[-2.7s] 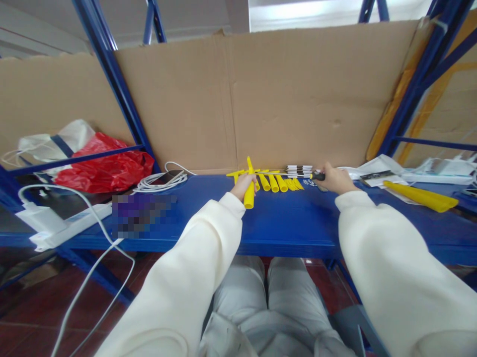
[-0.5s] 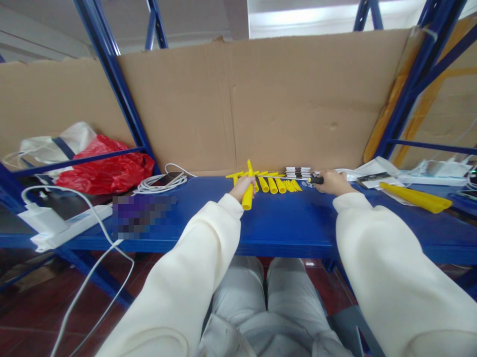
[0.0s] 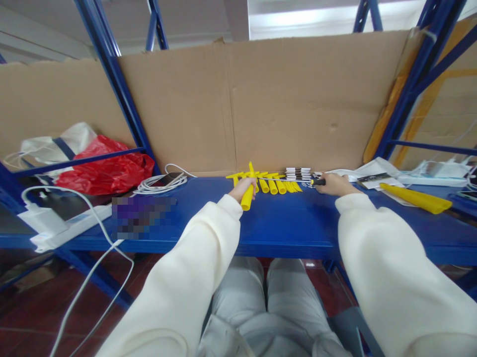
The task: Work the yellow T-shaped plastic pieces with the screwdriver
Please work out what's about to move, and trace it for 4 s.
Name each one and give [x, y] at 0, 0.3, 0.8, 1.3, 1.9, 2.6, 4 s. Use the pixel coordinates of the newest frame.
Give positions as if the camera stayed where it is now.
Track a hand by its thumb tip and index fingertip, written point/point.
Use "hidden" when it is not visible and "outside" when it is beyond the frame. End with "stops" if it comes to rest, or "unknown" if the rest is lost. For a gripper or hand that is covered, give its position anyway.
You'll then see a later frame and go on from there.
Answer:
yellow T-shaped plastic piece: [249, 190] [249, 191] [249, 191] [249, 191] [262, 197] stops
black and yellow screwdriver: [312, 181] [313, 183] [313, 184] [313, 184] [289, 194] [286, 190] [292, 195]
left hand: [256, 186]/[256, 184] [260, 185]/[258, 184] [258, 187]/[257, 185] [257, 184]/[255, 183] [270, 192]/[270, 187] [275, 195]/[276, 190] [272, 192]/[273, 188]
right hand: [317, 186]/[316, 184] [320, 187]/[320, 184] [318, 187]/[319, 184] [319, 187]/[318, 186] [287, 199]/[289, 197] [284, 194]/[282, 193] [314, 184]/[316, 189]

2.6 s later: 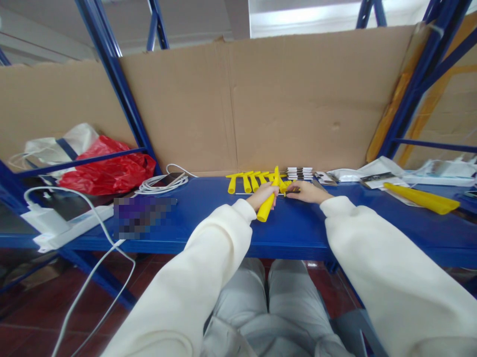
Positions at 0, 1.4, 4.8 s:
yellow T-shaped plastic piece: [269, 199] [266, 197] [259, 190]
left hand: [277, 195]/[278, 190] [275, 192]/[275, 188] [264, 182]/[255, 169]
right hand: [286, 194]/[285, 193] [317, 184]/[318, 189] unknown

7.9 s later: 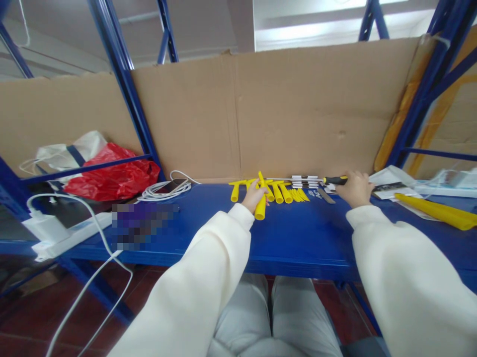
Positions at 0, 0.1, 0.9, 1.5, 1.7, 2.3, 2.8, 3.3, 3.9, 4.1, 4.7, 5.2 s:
right hand: [338, 182]/[334, 178] [338, 182]/[335, 179] [337, 184]/[334, 179] [337, 184]/[335, 180] [338, 184]/[335, 180] [335, 193]/[331, 189] [332, 188]/[334, 185] [331, 186]/[332, 181] [329, 186]/[328, 175] [329, 187]/[329, 177] [326, 185]/[331, 182] [330, 184]/[331, 169]

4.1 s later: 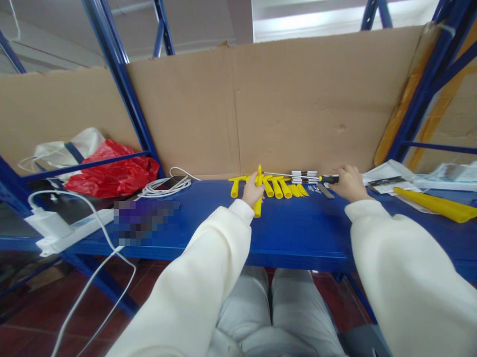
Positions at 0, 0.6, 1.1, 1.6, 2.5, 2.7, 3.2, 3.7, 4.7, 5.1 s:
right hand: [329, 182]/[329, 172] [326, 180]/[331, 177] [330, 178]/[330, 163] [327, 177]/[330, 168] [325, 181]/[326, 176] [327, 181]/[330, 177] [326, 180]/[327, 176] [323, 185]/[328, 179] stops

